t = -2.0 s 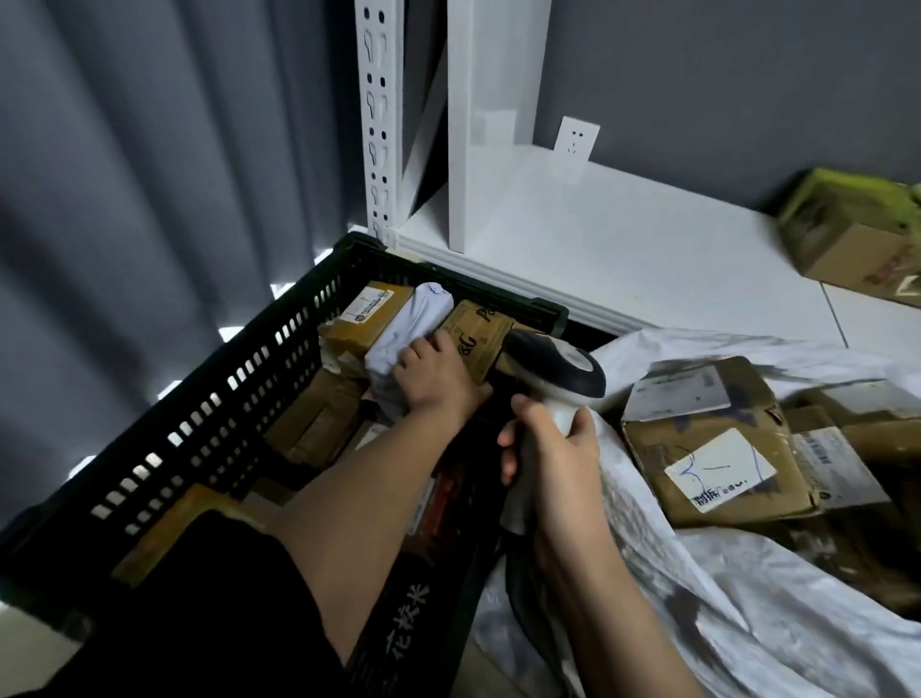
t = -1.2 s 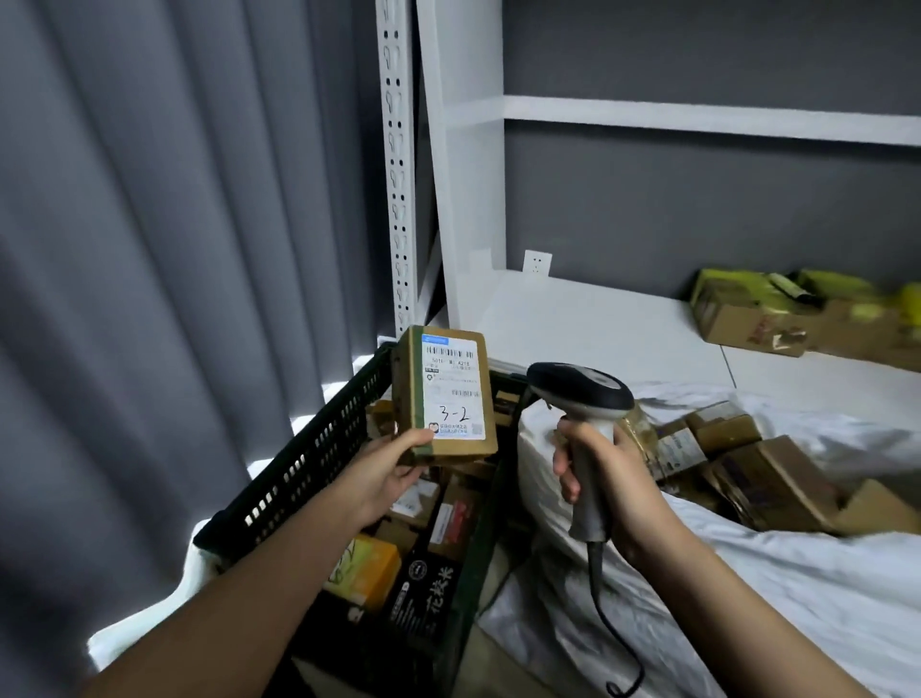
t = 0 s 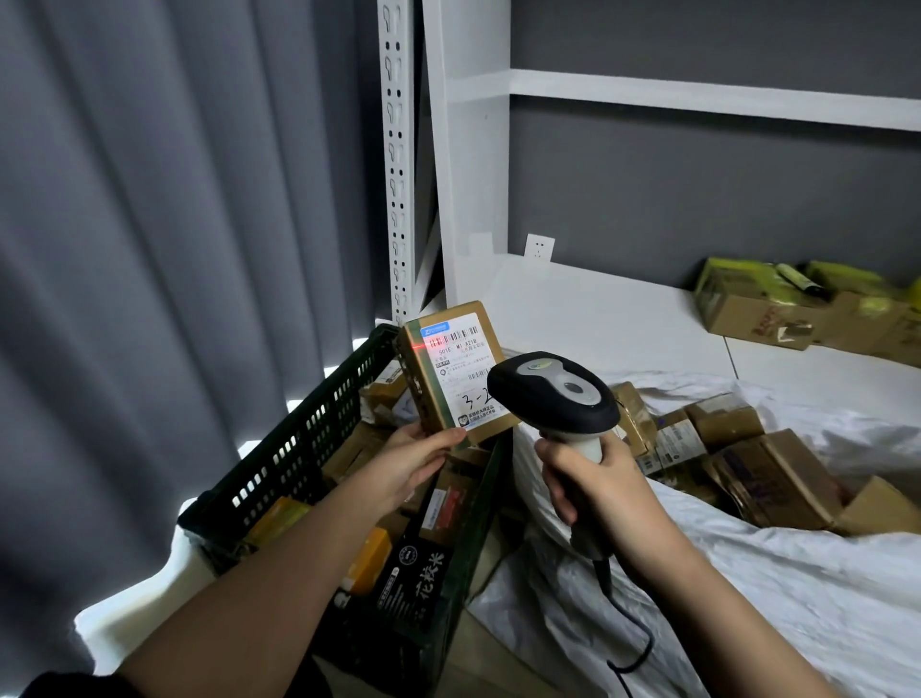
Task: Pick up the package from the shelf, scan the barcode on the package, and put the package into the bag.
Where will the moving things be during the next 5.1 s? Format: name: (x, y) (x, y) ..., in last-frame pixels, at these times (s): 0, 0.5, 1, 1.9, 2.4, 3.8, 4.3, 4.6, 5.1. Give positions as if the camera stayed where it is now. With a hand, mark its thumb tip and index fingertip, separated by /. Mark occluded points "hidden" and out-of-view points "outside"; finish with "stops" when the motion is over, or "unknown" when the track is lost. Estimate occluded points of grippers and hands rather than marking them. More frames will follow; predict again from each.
handheld barcode scanner: (564, 425) (606, 421) outside outside (604, 395) (528, 375) (616, 401) (640, 391) (606, 401)
P&G cardboard box with green tape: (455, 374) (476, 373) (707, 364) (683, 428) (667, 420) stops
cardboard box with yellow tape: (384, 386) (384, 386) (384, 386) (384, 386) (408, 366) (412, 354) (506, 358) (529, 366) (452, 370)
left hand: (466, 438)/(459, 421) (469, 427)/(450, 415) (703, 375)/(641, 333) (694, 386)/(627, 399) (434, 368)/(405, 356) (395, 397)/(372, 324) (462, 394)/(497, 366) (512, 429)/(430, 314) (439, 399)/(422, 386)
right hand: (540, 443)/(558, 461) (571, 431)/(586, 431) (901, 436)/outside (919, 430)/outside (573, 401)/(585, 402) (490, 383)/(492, 389) (586, 356)/(570, 368) (594, 364)/(594, 365) (567, 402)/(573, 403)

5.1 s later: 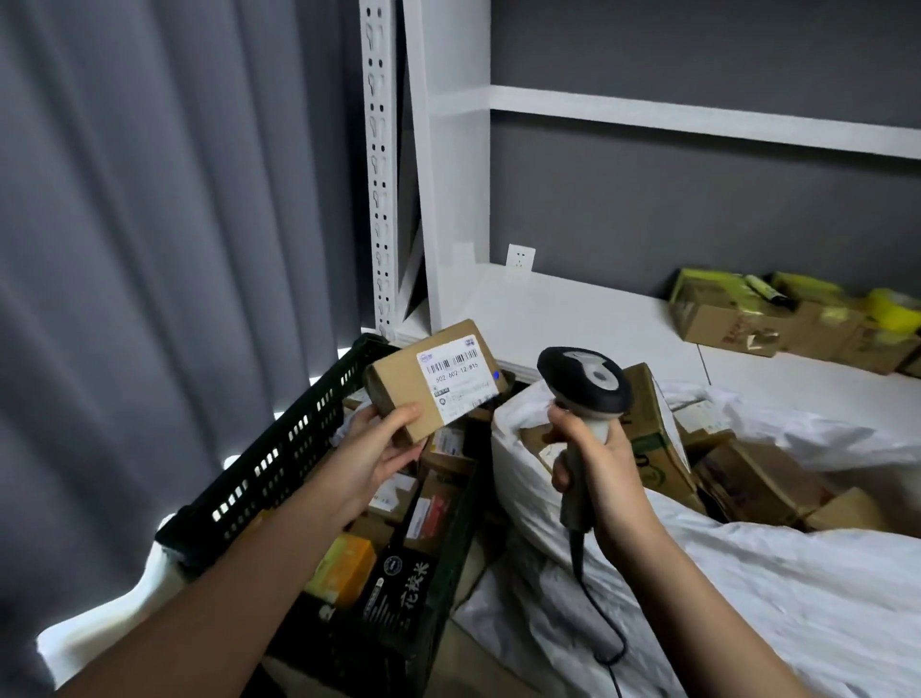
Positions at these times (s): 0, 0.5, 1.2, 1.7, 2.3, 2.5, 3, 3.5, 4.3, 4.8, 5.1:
handheld barcode scanner: (584, 410) (555, 432) (566, 441) (819, 435) outside outside (716, 432) (503, 422) (521, 421) (583, 408) (580, 423)
cardboard box with yellow tape: (436, 380) (414, 381) (419, 384) (568, 375) (875, 437) (891, 470) (844, 468) stops
small cardboard box with black tape: hidden hidden hidden hidden hidden hidden hidden (468, 389) (457, 390) (467, 392) (497, 403)
left hand: (423, 410)/(406, 397) (412, 408)/(397, 396) (415, 410)/(401, 402) (542, 393)/(500, 375) (887, 446)/(776, 393) (907, 493)/(779, 419) (529, 358)/(533, 372) (436, 429)/(420, 397) (453, 397)/(427, 390) (439, 441)/(438, 378) (464, 454)/(489, 419)
right hand: (548, 411)/(553, 412) (532, 448)/(556, 493) (540, 459)/(556, 469) (771, 428)/(787, 442) outside outside (687, 431)/(695, 439) (479, 430)/(494, 434) (499, 425)/(513, 434) (539, 394)/(551, 403) (528, 411)/(537, 405)

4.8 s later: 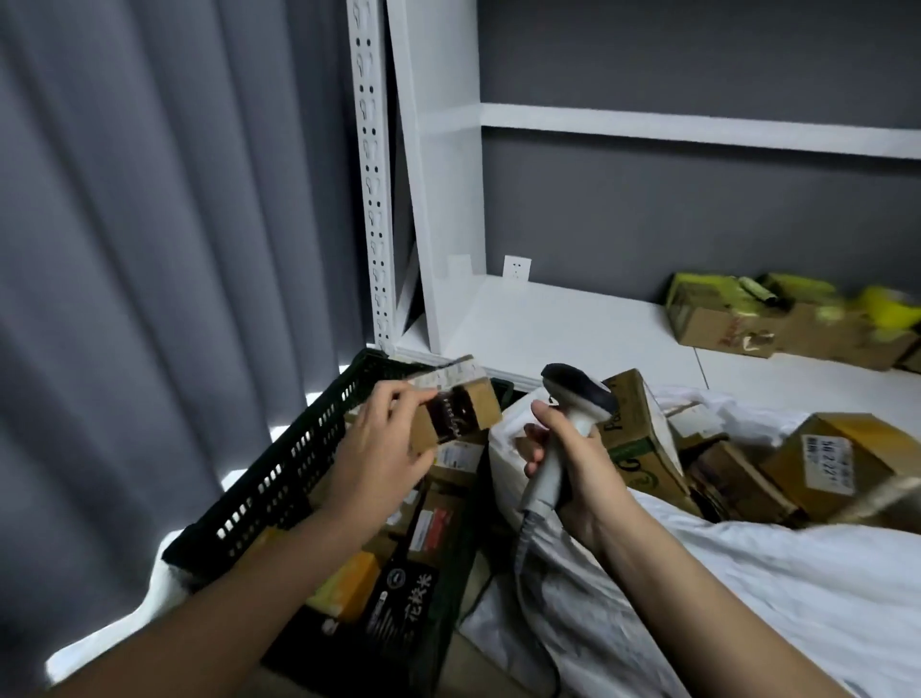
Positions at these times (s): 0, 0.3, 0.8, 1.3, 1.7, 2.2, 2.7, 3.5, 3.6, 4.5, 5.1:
handheld barcode scanner: (571, 414) (569, 430) (572, 439) (553, 439) (542, 450) (530, 457) (574, 456) outside outside (533, 438) (430, 435)
small cardboard box with black tape: (453, 403) (480, 412) (491, 391) (432, 416) (417, 409) (411, 408) (429, 416) (761, 392) (754, 397) (700, 427) (700, 427)
left hand: (435, 452)/(432, 391) (459, 464)/(479, 428) (491, 437)/(488, 419) (408, 413)/(396, 400) (399, 413)/(390, 402) (394, 414)/(388, 404) (404, 419)/(402, 416) (746, 387)/(742, 342) (744, 397)/(738, 362) (379, 442)/(370, 426) (392, 472)/(364, 423)
right hand: (529, 402)/(540, 411) (518, 420)/(528, 414) (520, 423)/(542, 419) (526, 452)/(544, 472) (515, 468)/(534, 488) (504, 480)/(529, 495) (544, 466)/(558, 474) (917, 459)/outside (919, 456)/outside (511, 445)/(519, 452) (412, 442)/(420, 449)

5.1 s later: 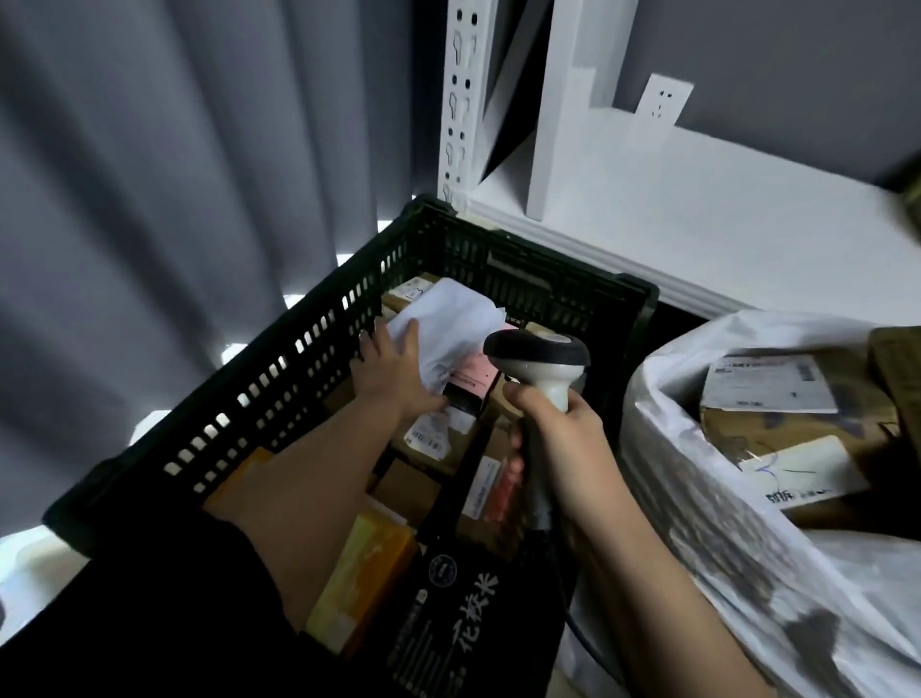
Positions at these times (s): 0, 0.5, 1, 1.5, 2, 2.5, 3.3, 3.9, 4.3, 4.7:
handheld barcode scanner: (540, 374) (644, 384) hidden outside hidden hidden hidden hidden hidden hidden
white plastic mailer package: (446, 325) (444, 301) hidden hidden (719, 389) (664, 372) (718, 386) hidden outside outside
left hand: (447, 397)/(410, 316) (456, 330)/(433, 349) outside (840, 585)/(727, 438) (646, 476)/(561, 386) (639, 463)/(549, 388) (682, 480)/(579, 388) outside outside outside
right hand: (503, 383)/(516, 395) (575, 399)/(598, 422) unknown

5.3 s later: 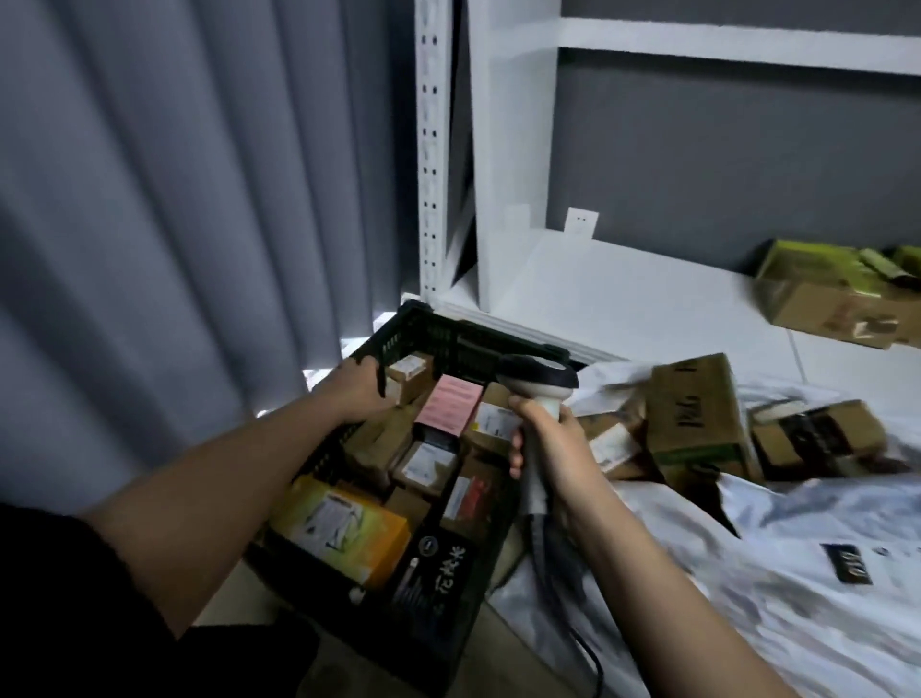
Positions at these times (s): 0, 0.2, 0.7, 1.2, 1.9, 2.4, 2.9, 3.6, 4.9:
handheld barcode scanner: (537, 394) (483, 382) (462, 381) (492, 373) (705, 406) (722, 410) (606, 438) (598, 450) outside
narrow cardboard box with white labels: (409, 377) (409, 377) (412, 369) (418, 372) (566, 383) (567, 376) (491, 356) (490, 362) outside
left hand: (396, 397)/(374, 370) (406, 401)/(381, 369) (414, 394)/(400, 365) (414, 381)/(387, 355) (513, 461)/(542, 392) (511, 402)/(490, 372) (461, 383)/(439, 363) (461, 387)/(439, 366) outside
right hand: (509, 398)/(516, 410) (462, 383)/(467, 390) (446, 381)/(451, 393) (467, 381)/(473, 389) (638, 359)/(643, 368) (660, 391)/(683, 378) (579, 468)/(598, 482) (571, 483)/(590, 498) outside

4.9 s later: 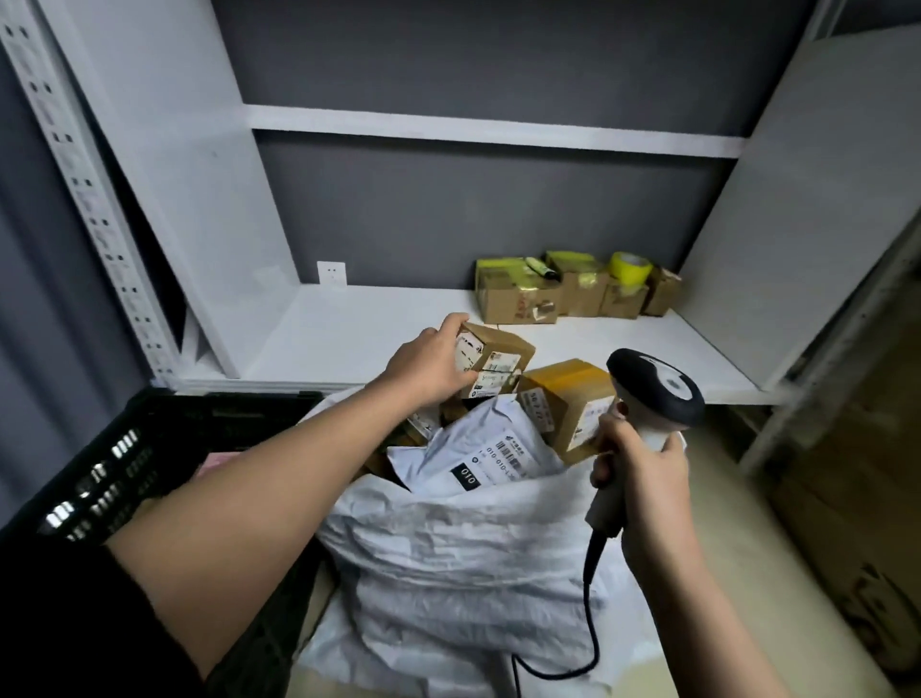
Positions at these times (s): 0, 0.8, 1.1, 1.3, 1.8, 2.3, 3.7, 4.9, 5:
handheld barcode scanner: (651, 412) (692, 422) (733, 383) (727, 377) (701, 390) (698, 362) (546, 376) (169, 528) (175, 520)
narrow cardboard box with white labels: (489, 360) (527, 417) (520, 422) (516, 425) (516, 425) (516, 425) (516, 425) hidden hidden
large white woven sack: (475, 554) (486, 564) (495, 542) (490, 544) (474, 548) (467, 527) (442, 542) (324, 490) (324, 490)
left hand: (477, 368)/(466, 313) (550, 408)/(536, 366) (576, 440)/(592, 411) (562, 409)/(573, 407) (289, 454)/(281, 452) (291, 335)/(285, 344) (391, 508)/(406, 484) outside/(158, 604) outside/(161, 599)
right hand: (602, 417)/(617, 417) (648, 425)/(685, 429) (661, 386)/(698, 379) (660, 380)/(699, 372) (640, 394)/(685, 382) (640, 369)/(680, 349) (505, 396)/(520, 394) (144, 563)/(152, 548) (149, 557)/(156, 542)

